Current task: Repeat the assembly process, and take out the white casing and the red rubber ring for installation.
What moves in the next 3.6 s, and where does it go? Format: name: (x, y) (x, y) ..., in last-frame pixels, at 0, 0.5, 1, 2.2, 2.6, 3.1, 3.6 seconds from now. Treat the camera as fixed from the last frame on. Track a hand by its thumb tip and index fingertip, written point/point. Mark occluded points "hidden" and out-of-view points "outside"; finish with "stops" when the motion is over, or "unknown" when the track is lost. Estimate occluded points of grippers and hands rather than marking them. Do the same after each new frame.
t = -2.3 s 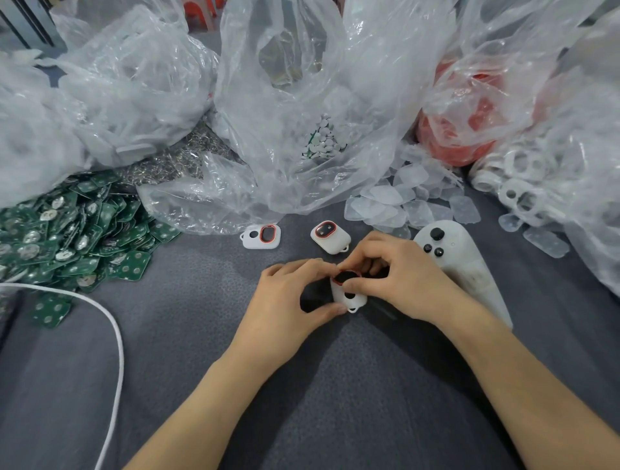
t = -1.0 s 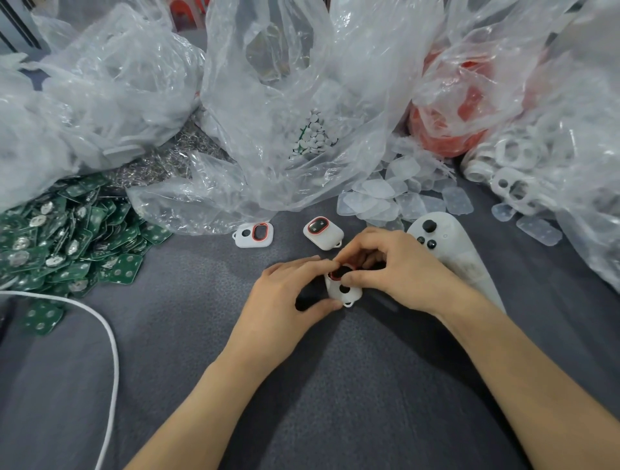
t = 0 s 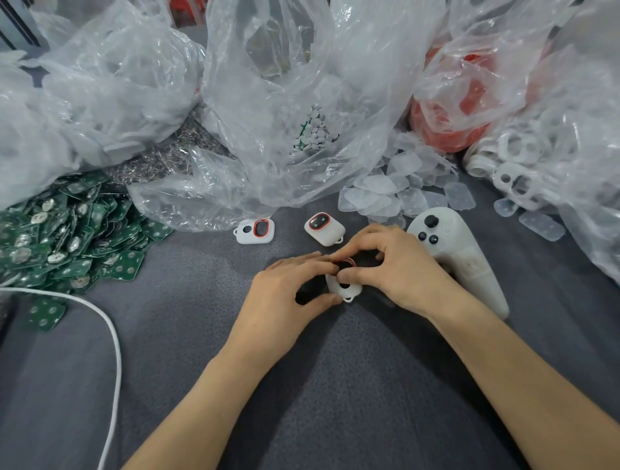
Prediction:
white casing: (344, 285) (343, 282) (343, 282) (330, 286) (328, 288) stops
red rubber ring: (342, 265) (339, 267) (339, 267) (334, 283) (333, 286) (332, 287) hidden
left hand: (339, 296)/(342, 269) (338, 299)/(339, 269) (340, 298)/(339, 270) (352, 296)/(339, 257) (350, 300)/(332, 271) (351, 299)/(333, 270) (349, 295)/(336, 264)
right hand: (334, 278)/(324, 257) (347, 264)/(338, 257) (346, 263)/(338, 257) (334, 261)/(331, 253) (330, 261)/(322, 252) (327, 260)/(321, 256) (324, 262)/(315, 254)

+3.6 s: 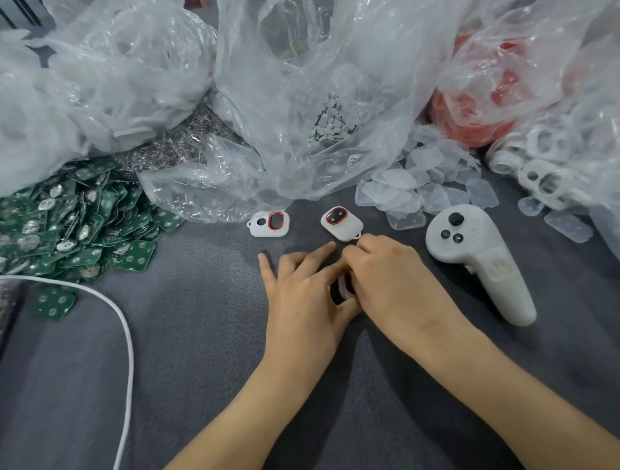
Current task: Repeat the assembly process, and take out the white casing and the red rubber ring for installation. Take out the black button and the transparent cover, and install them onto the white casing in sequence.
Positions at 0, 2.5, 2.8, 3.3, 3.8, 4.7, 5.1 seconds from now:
white casing: (345, 288) (394, 215) (404, 226) (436, 236) (342, 261) (341, 282) (352, 274)
red rubber ring: hidden (395, 214) (406, 218) (429, 224) (329, 253) (340, 270) (352, 264)
black oval button: hidden hidden hidden outside (372, 224) (339, 270) (351, 265)
left hand: (367, 293)/(353, 261) (395, 220)/(428, 202) (396, 215)/(428, 203) (431, 222)/(452, 204) (338, 251)/(333, 234) (334, 258)/(342, 252) (352, 280)/(352, 238)
right hand: (344, 259)/(333, 250) outside outside outside (375, 223)/(366, 211) (345, 267)/(345, 255) (348, 265)/(360, 246)

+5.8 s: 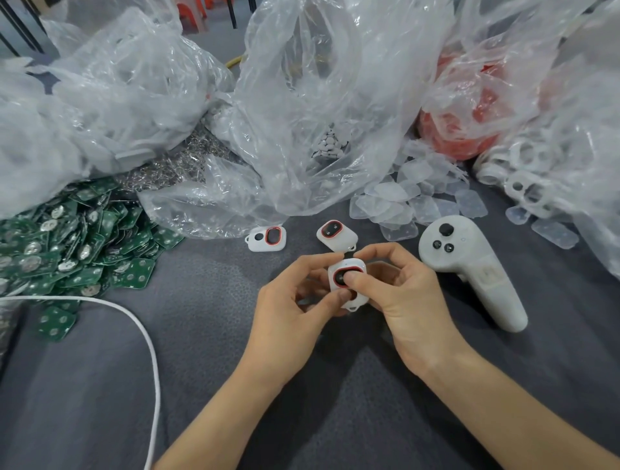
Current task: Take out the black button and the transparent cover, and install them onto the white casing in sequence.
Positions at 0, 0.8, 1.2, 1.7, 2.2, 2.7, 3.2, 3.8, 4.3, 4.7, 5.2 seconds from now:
white casing: (349, 285) (342, 281) (341, 286) (336, 282) (335, 296) (348, 281) (350, 280) (343, 296) (349, 284) stops
red rubber ring: (347, 276) (340, 271) (341, 282) (337, 285) (334, 288) (339, 285) (341, 286) (341, 286) (340, 287) hidden hidden
black oval button: (346, 277) (339, 272) (341, 282) (335, 281) (334, 288) (339, 285) (341, 286) stops
small white round button: hidden hidden hidden hidden hidden hidden (361, 230) (336, 276) (373, 262) (358, 272) (358, 278)
left hand: (349, 293)/(349, 261) (335, 273)/(337, 257) (332, 276)/(341, 272) (339, 300)/(332, 301) (320, 298)/(337, 293) (323, 293)/(343, 281) (318, 284)/(332, 275) (336, 282)/(341, 271) (335, 291)/(340, 268) (343, 308)/(346, 282) (339, 305)/(344, 285)
right hand: (339, 278)/(350, 259) (346, 280)/(345, 252) (359, 279)/(343, 274) (338, 283)/(330, 267) (342, 118)/(321, 125) (339, 131)/(335, 135) (364, 235)/(359, 230) (337, 279)/(335, 271) (368, 267)/(362, 256) (352, 275)/(351, 268) (359, 272)/(346, 252)

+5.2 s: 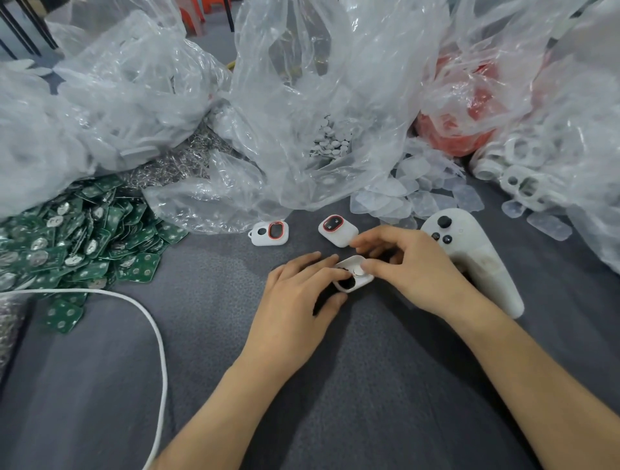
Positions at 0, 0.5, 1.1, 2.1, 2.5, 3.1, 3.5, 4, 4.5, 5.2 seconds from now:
transparent cover: hidden hidden hidden hidden hidden hidden hidden (388, 199) (334, 246) (337, 247)
left hand: (341, 297)/(346, 277) (339, 298)/(346, 277) (339, 298)/(348, 277) (345, 302)/(349, 285) (347, 300)/(350, 287) (349, 302)/(349, 287) (333, 301)/(345, 274) (318, 268)/(326, 239) (316, 257)/(319, 243) (322, 262)/(328, 255)
right hand: (361, 264)/(348, 244) (351, 264)/(342, 256) (353, 269)/(340, 255) (351, 271)/(344, 266) (353, 270)/(349, 268) (344, 260)/(355, 261) (364, 200)/(359, 185) (389, 177)/(388, 180) (351, 237)/(352, 239) (348, 240)/(347, 229)

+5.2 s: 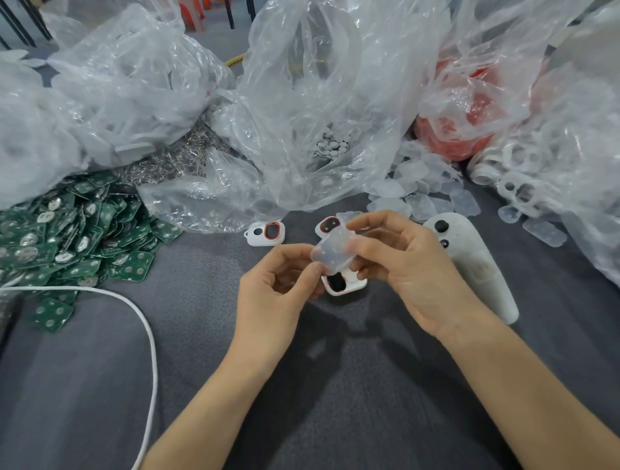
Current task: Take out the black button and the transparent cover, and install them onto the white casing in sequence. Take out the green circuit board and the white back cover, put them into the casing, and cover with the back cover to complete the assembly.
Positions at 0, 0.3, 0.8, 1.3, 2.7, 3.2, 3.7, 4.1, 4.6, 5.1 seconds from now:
white casing: (345, 281) (346, 280) (345, 277) (344, 280) hidden (352, 278) (369, 290) stops
black oval button: (336, 281) (336, 281) (336, 281) (339, 284) hidden (354, 283) (376, 290) (376, 292) hidden hidden
transparent cover: (334, 249) (353, 258) (345, 275) (344, 279) hidden (352, 278) (370, 290) (366, 294) (363, 298) hidden
green circuit board: hidden hidden hidden hidden hidden (291, 204) (376, 249) (373, 270) (375, 278) (370, 287)
left hand: (319, 264)/(326, 257) (338, 283)/(325, 235) (339, 297)/(332, 236) (343, 301)/(335, 286) unknown
right hand: (345, 243)/(345, 231) (360, 245)/(361, 245) (349, 261)/(352, 262) (345, 265)/(352, 264) (125, 271)/(140, 255) (291, 207)/(284, 186) (373, 249)/(376, 229) (368, 284)/(359, 252) (380, 285)/(360, 256) (374, 286)/(353, 254)

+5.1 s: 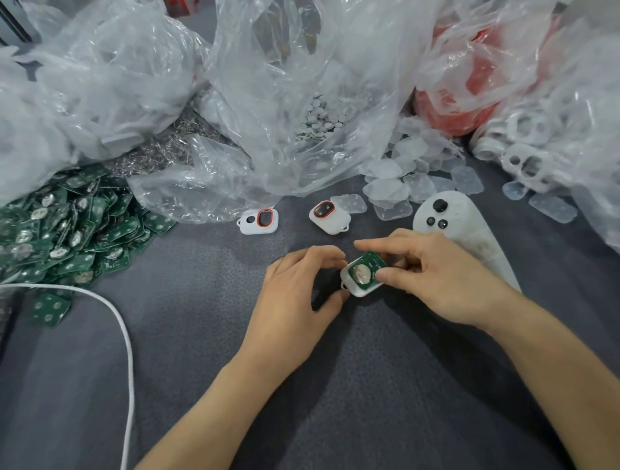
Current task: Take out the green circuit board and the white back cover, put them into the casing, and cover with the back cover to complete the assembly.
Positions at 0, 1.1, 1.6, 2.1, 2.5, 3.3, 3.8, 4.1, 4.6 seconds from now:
white casing: (362, 277) (365, 278) (365, 278) (365, 278) (363, 279) (283, 239) (161, 231) (158, 231) (167, 226)
green circuit board: (366, 271) (364, 276) (365, 276) (365, 277) (364, 279) (284, 237) (239, 232) (213, 229) (172, 224)
plastic bag of white back covers: (122, 78) (122, 78) (122, 78) (122, 78) (122, 78) (122, 78) (122, 78) (113, 69) (130, 70)
left hand: (348, 290)/(346, 259) (347, 293)/(351, 284) (346, 294)/(350, 282) (346, 294)/(347, 279) (346, 293)/(358, 272) (290, 253)/(280, 240) (170, 221)/(162, 226) (171, 216)/(160, 223) (176, 211)/(163, 191)
right hand: (371, 270)/(348, 238) (364, 272)/(346, 242) (365, 280)/(349, 269) (363, 279)/(355, 271) (362, 280)/(353, 269) (296, 204)/(286, 200) (171, 48)/(163, 41) (161, 89)/(150, 103) (153, 101)/(133, 97)

